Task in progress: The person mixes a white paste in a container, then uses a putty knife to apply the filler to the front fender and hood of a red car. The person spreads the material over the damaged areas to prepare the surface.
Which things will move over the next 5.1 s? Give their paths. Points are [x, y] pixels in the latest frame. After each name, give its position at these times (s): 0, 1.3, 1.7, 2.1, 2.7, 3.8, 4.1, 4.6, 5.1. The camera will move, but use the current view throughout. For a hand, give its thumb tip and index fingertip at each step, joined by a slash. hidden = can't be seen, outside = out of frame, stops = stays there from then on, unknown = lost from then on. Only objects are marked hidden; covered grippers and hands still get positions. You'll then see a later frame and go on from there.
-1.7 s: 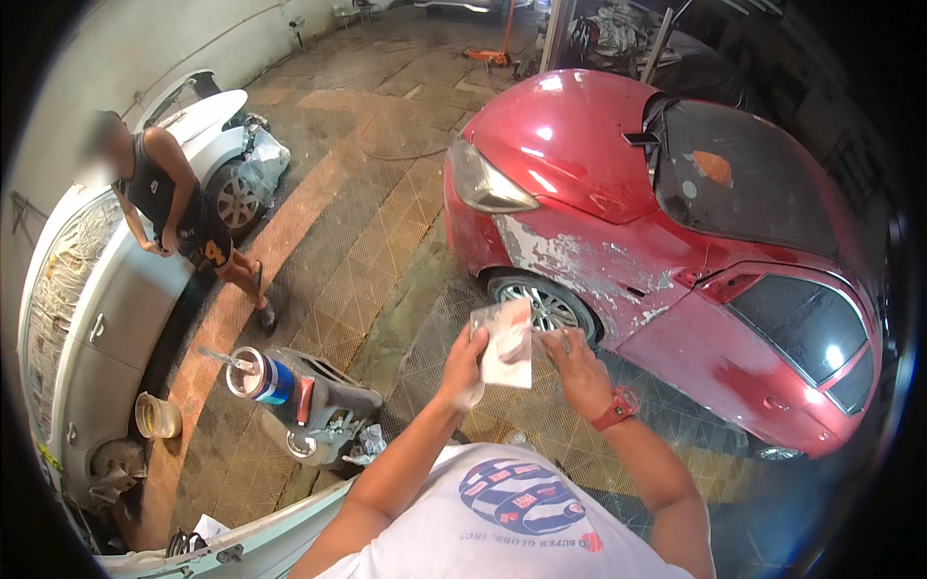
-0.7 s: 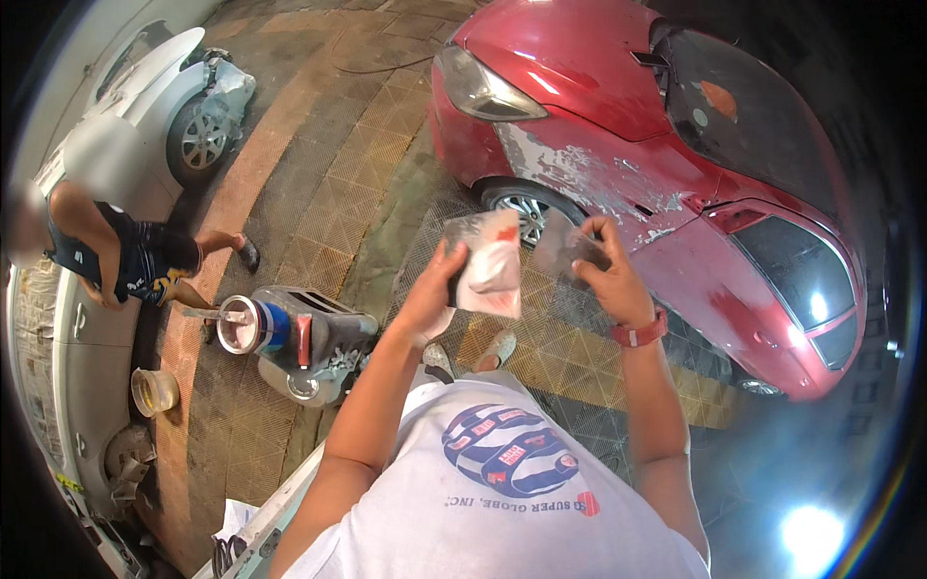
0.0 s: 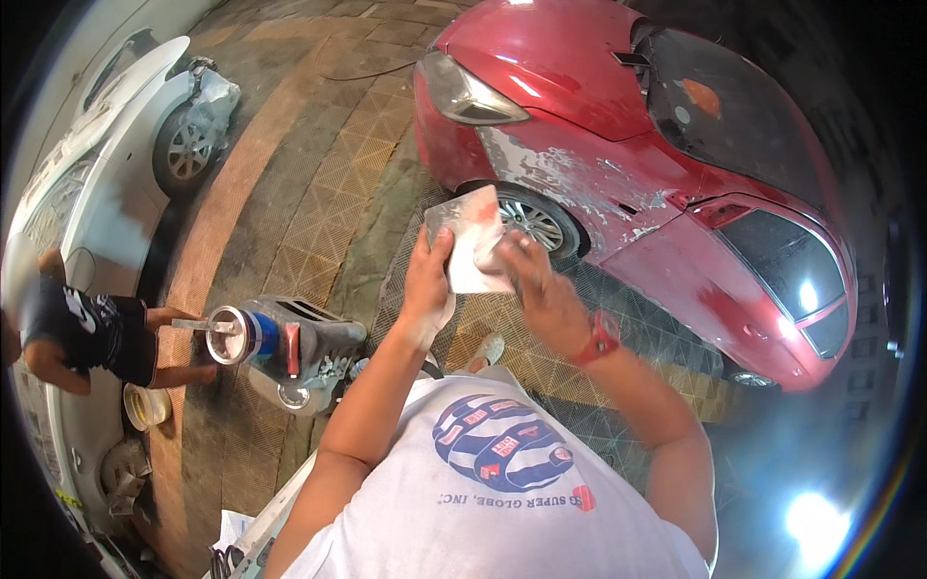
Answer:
metal mixing plate with filler and red hardener spot: [468, 239] [420, 241] [465, 269] [432, 234] [480, 268] [452, 253] [450, 249] [458, 258] [470, 260]
gray metal putty spreader: [510, 261] [499, 274] [515, 238] [496, 310] [523, 226] [514, 244] [495, 280] [492, 276] [513, 273]
left hand: [443, 230]/[448, 215] [396, 240]/[402, 226] [443, 250]/[455, 236] [403, 233]/[412, 219] [449, 241]/[455, 225] [427, 246]/[430, 233] [425, 243]/[431, 228] [431, 245]/[427, 234] [440, 246]/[452, 233]
right hand: [517, 292]/[498, 255] [518, 314]/[474, 299] [528, 276]/[513, 231] [505, 301]/[502, 264] [527, 261]/[502, 226] [530, 283]/[485, 264] [515, 309]/[479, 271] [496, 310]/[464, 291] [521, 290]/[505, 257]

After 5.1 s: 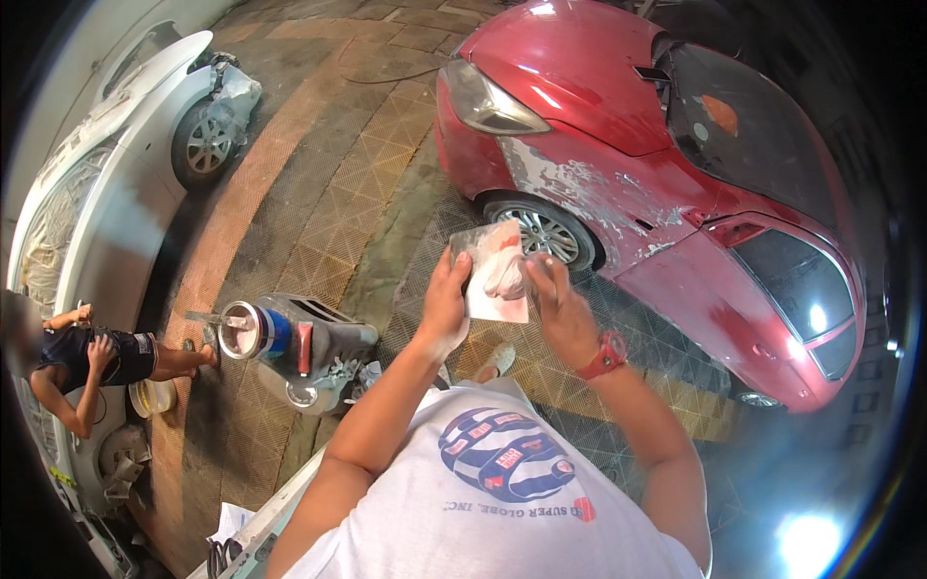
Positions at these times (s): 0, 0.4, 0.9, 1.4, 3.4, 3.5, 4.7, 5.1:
metal mixing plate with filler and red hardener spot: [492, 269] [469, 249] [490, 281] [463, 257] [492, 278] [489, 280] [497, 288] [453, 265]
gray metal putty spreader: [535, 284] [531, 285] [553, 311] [525, 309] [532, 301] [538, 291] [542, 258] [512, 298]
left hand: [464, 253]/[475, 241] [437, 238]/[446, 227] [465, 263]/[491, 261] [437, 247]/[437, 235] [466, 261]/[479, 247] [466, 263]/[478, 250] [472, 262]/[474, 251] [430, 258]/[436, 244]
right hand: [541, 301]/[527, 267] [535, 298]/[530, 263] [566, 301]/[571, 266] [521, 343]/[496, 326] [540, 317]/[527, 282] [546, 313]/[530, 278] [532, 295]/[509, 260] [518, 345]/[486, 315]

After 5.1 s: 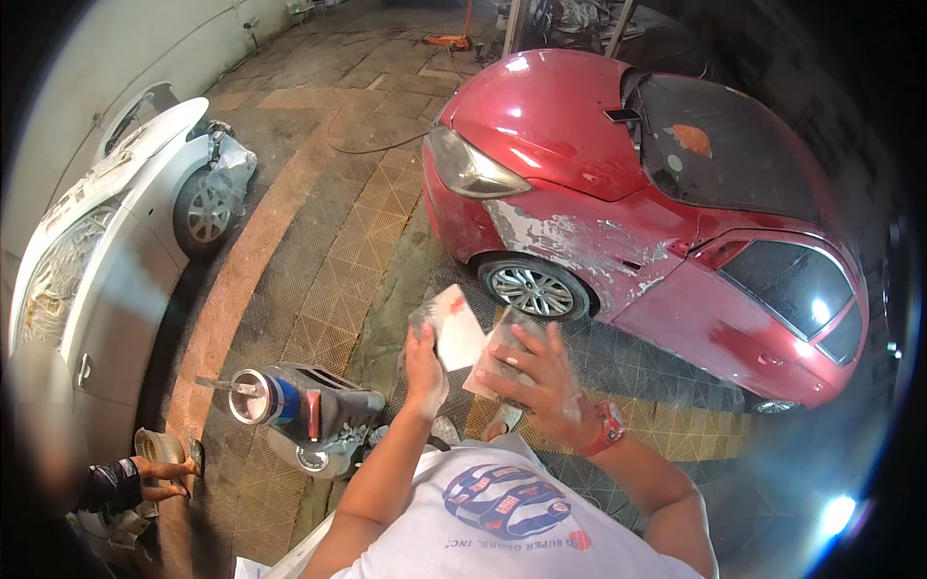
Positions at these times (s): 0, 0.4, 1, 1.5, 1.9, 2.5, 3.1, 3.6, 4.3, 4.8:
metal mixing plate with filler and red hardener spot: [450, 327] [473, 334] [469, 323] [486, 333] [575, 336] [534, 335] [549, 347] [410, 331] [437, 311] [459, 325]
gray metal putty spreader: [505, 352] [537, 305] [514, 354] [526, 366] [607, 349] [602, 387] [603, 305] [467, 349] [476, 292] [499, 293]
left hand: [428, 322]/[434, 309] [445, 322]/[451, 309] [439, 315]/[446, 301] [459, 319]/[452, 310] [542, 324]/[544, 316] [509, 343]/[500, 330] [518, 331]/[514, 314] [384, 334]/[389, 320] [408, 308]/[412, 295] [427, 310]/[429, 297]
right hand: [515, 394]/[482, 370] [547, 333]/[520, 304] [529, 374]/[506, 341] [536, 391]/[503, 375] [606, 373]/[595, 341] [616, 377]/[601, 357] [603, 326]/[586, 293] [499, 372]/[450, 366] [498, 312]/[463, 308] [519, 311]/[487, 285]

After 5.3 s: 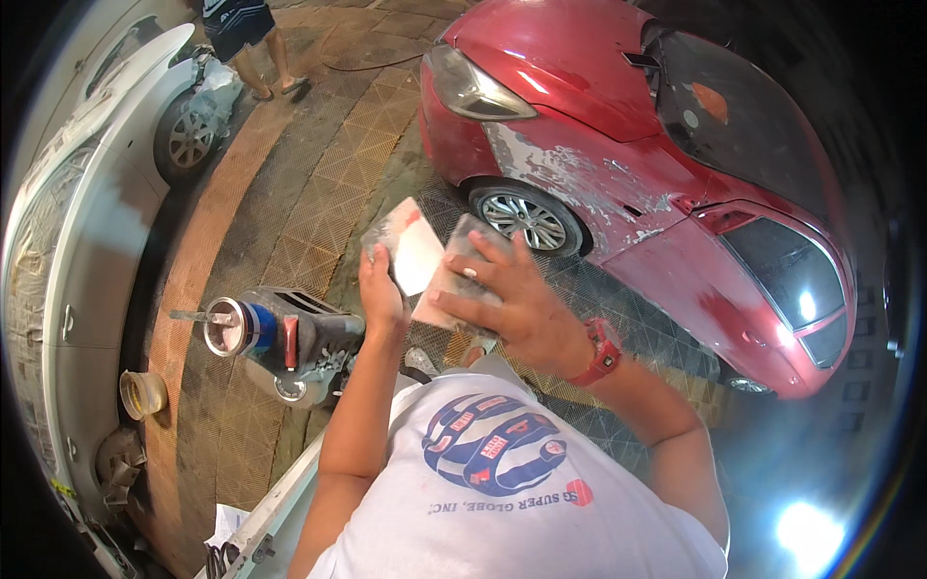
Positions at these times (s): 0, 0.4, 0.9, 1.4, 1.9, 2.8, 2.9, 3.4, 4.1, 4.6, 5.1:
metal mixing plate with filler and red hardener spot: [407, 246] [458, 266] [447, 264] [467, 277] [430, 248] [431, 241] [439, 252] [403, 243] [427, 241] [440, 255] [414, 246]
gray metal putty spreader: [461, 275] [503, 243] [536, 254] [511, 230] [464, 273] [487, 271] [503, 248] [482, 267] [499, 259] [524, 275] [487, 274]
left hand: [378, 242]/[388, 227] [420, 249]/[431, 236] [412, 244]/[435, 235] [436, 250]/[441, 235] [404, 231]/[413, 217] [404, 233]/[411, 218] [412, 234]/[421, 221] [375, 240]/[381, 226] [395, 230]/[400, 219] [417, 238]/[437, 226] [381, 237]/[380, 226]
right hand: [481, 320]/[443, 300] [511, 278]/[493, 231] [541, 254]/[536, 225] [519, 260]/[486, 231] [480, 305]/[451, 280] [501, 291]/[470, 252] [522, 275]/[494, 238] [496, 307]/[456, 293] [501, 274]/[495, 235] [529, 272]/[523, 235] [485, 318]/[459, 294]

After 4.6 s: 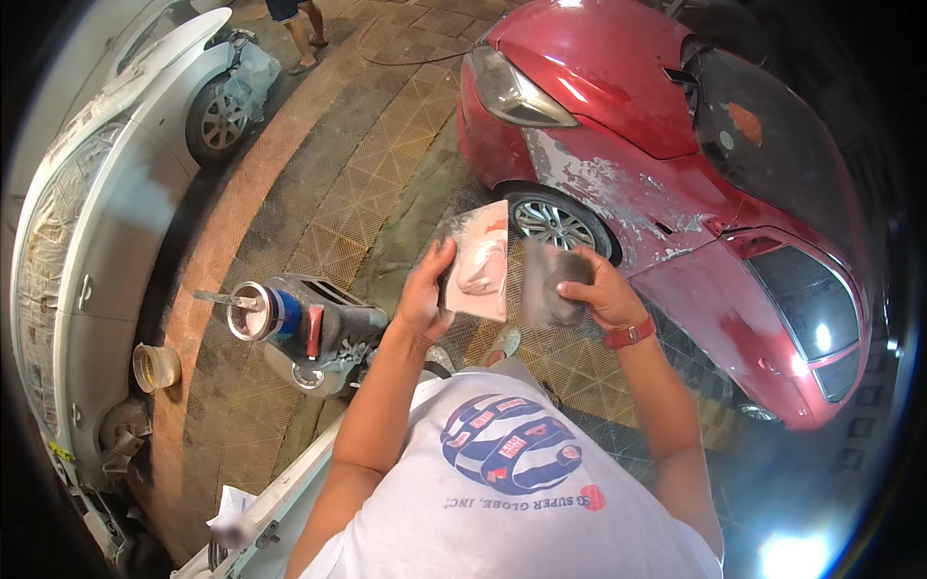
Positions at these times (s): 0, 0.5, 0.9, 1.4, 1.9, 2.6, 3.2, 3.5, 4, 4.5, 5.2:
metal mixing plate with filler and red hardener spot: [475, 261] [447, 248] [480, 271] [468, 260] [491, 283] [472, 267] [451, 249] [470, 268] [475, 247] [561, 230] [554, 200]
gray metal putty spreader: [555, 285] [522, 283] [541, 255] [512, 269] [531, 237] [530, 255] [532, 291] [553, 295] [548, 283] [609, 248] [615, 241]
left hand: [454, 243]/[473, 231] [416, 238]/[414, 226] [456, 251]/[464, 238] [442, 248]/[446, 233] [462, 251]/[462, 242] [450, 248]/[459, 236] [421, 241]/[432, 228] [450, 250]/[474, 248] [454, 231]/[455, 222] [545, 209]/[546, 204] [546, 182]/[541, 186]
right hand: [560, 283]/[556, 245] [516, 326]/[493, 301] [558, 278]/[529, 244] [538, 289]/[503, 268] [549, 267]/[512, 235] [545, 282]/[523, 247] [537, 295]/[532, 262] [555, 298]/[556, 265] [538, 317]/[515, 295] [607, 279]/[608, 236] [605, 265]/[595, 235]

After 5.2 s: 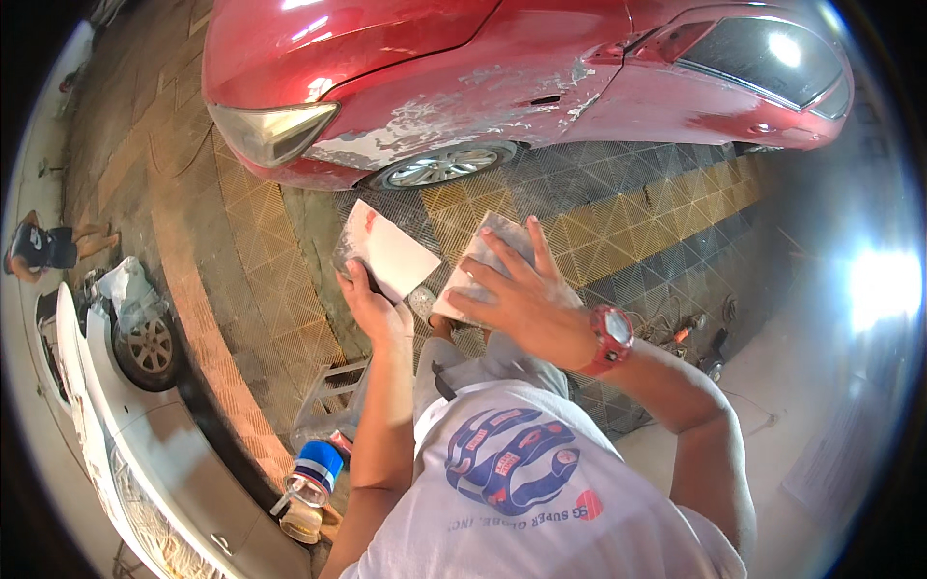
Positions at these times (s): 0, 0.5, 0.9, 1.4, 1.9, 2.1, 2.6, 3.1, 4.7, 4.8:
metal mixing plate with filler and red hardener spot: [385, 252] [418, 248] [412, 241] [406, 227] [404, 244] stops
gray metal putty spreader: [484, 269] [490, 214] [429, 220] [421, 212] [419, 229] stops
left hand: [355, 256]/[361, 243] [388, 241]/[406, 235] [393, 236]/[406, 230] [390, 228]/[401, 219] [391, 242]/[401, 233] [386, 243]/[397, 233] [387, 242]/[397, 232] [394, 237]/[405, 229] stops
right hand: [493, 316]/[452, 299] [487, 239]/[488, 207] [463, 202]/[485, 170] [375, 182]/[369, 147] [412, 137]/[422, 111] [412, 109]/[427, 77] [454, 137]/[484, 106] [464, 108]/[511, 84] [451, 140]/[487, 103] [457, 130]/[496, 92]

